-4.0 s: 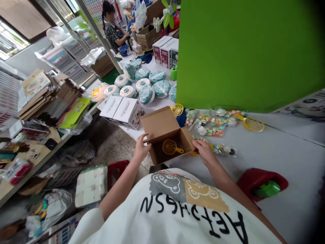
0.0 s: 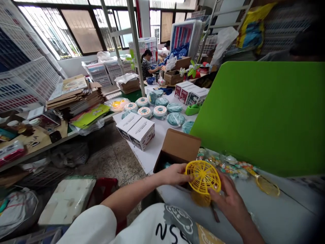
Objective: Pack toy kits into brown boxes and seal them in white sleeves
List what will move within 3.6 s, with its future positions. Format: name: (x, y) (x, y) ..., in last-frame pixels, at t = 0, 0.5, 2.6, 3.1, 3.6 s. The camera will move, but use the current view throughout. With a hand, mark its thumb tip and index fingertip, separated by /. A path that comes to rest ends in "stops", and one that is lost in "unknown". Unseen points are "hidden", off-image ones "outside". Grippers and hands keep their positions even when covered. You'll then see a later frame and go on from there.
white printed cardboard box: (175, 157) (178, 160) (181, 158) stops
yellow plastic basket scoop: (203, 178) (235, 193) (187, 171) (181, 165) (167, 151)
left hand: (196, 182)/(195, 177) (190, 189)/(187, 184) (185, 173)/(183, 183) (179, 167)/(178, 176) (168, 155)/(168, 161)
right hand: (210, 188)/(213, 170) (241, 199)/(252, 182) unknown

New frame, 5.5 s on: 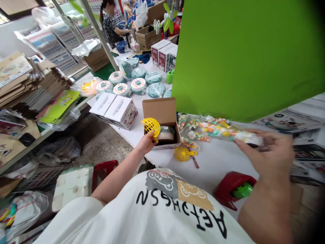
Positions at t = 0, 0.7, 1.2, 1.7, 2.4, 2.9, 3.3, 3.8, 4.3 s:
white printed cardboard box: (162, 129) (162, 129) (162, 129) (162, 129) (162, 129) (161, 130) (161, 131) (161, 130) (163, 137)
yellow plastic basket scoop: (151, 127) (141, 126) (143, 125) (156, 129) (169, 132) (170, 137) (169, 139) (169, 139) hidden
clear bag of small colorful toys: (230, 134) (160, 141) (155, 142) (156, 144) (154, 142) (154, 142) (154, 142) (154, 142) hidden
left hand: (154, 131)/(157, 130) (147, 130)/(150, 126) (149, 130)/(153, 129) (157, 132)/(159, 133) (159, 127)/(159, 127) (141, 133)/(144, 130) (147, 133)/(144, 129) (148, 133)/(148, 121) (146, 134)/(150, 130)
right hand: (235, 142)/(252, 135) (163, 145)/(164, 132) (156, 152)/(152, 141) (157, 147)/(156, 143) (166, 138)/(168, 120) (172, 130)/(180, 118) (171, 135)/(179, 125) (179, 135)/(177, 127) (178, 135)/(177, 126)

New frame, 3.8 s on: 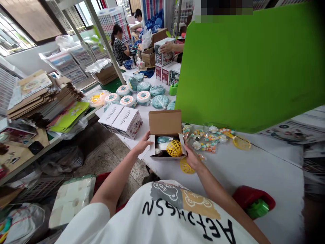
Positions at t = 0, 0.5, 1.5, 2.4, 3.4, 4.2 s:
white printed cardboard box: (167, 140) (168, 147) (168, 147) (169, 145) (172, 146) (172, 145)
strip of clear tape: hidden hidden hidden hidden (238, 225) (179, 156)
left hand: (154, 143)/(154, 130) (152, 143)/(156, 140) (158, 163)/(164, 147) (171, 154)/(177, 149) (176, 153)/(180, 147) (174, 154)/(178, 142)
right hand: (184, 145)/(182, 137) (183, 144)/(182, 136) (177, 158)/(174, 143) (227, 175)/(227, 167) (243, 226)/(239, 230) (179, 155)/(179, 158)

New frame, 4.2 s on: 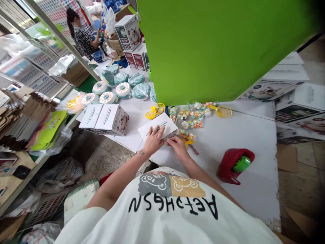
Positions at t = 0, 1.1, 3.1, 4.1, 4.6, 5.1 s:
white printed cardboard box: (158, 131) (155, 136) (155, 139) stops
strip of clear tape: hidden hidden (237, 177) (234, 178) (233, 177) (228, 180)
left hand: (163, 139)/(164, 127) (155, 147)/(160, 138) (166, 132)/(169, 133) (168, 133)/(167, 133) stops
right hand: (166, 139)/(168, 141) (176, 140)/(175, 135) (238, 181)/(239, 179) (238, 178)/(236, 179) (237, 177)/(236, 178) (229, 179)/(227, 181)

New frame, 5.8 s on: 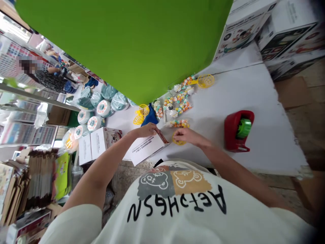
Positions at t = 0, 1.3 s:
strip of clear tape: (172, 138) (158, 134)
right hand: (174, 138)/(176, 139) (157, 137)/(161, 135)

